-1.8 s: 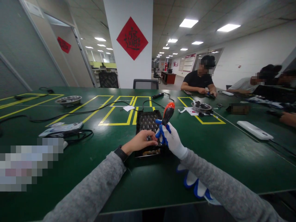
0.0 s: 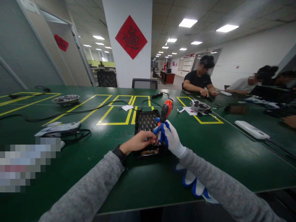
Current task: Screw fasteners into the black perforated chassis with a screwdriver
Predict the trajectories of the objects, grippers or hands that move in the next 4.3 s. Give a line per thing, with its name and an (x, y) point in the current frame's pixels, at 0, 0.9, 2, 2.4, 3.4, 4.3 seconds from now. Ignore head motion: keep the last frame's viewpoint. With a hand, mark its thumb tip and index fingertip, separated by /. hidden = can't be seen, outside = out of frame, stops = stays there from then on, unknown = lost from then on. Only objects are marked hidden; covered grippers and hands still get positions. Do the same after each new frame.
red and black screwdriver: (164, 116) (163, 116) (163, 116) (167, 116) (173, 116) (168, 119)
left hand: (157, 142)/(156, 144) (156, 141)/(157, 144) (151, 126)/(153, 131) (153, 131)/(154, 133) (155, 142)/(157, 134) (155, 138)/(157, 147)
right hand: (164, 124)/(158, 122) (164, 123)/(158, 121) (162, 124)/(159, 123) (165, 124)/(162, 122) (171, 123)/(167, 120) (167, 125)/(162, 126)

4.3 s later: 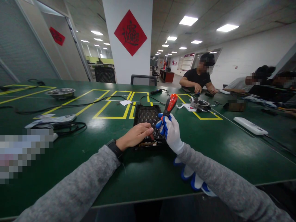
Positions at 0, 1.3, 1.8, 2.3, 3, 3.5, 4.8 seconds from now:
left hand: (154, 130)/(155, 140) (159, 135)/(158, 136) stops
right hand: (167, 116)/(162, 117) (163, 116)/(160, 114) stops

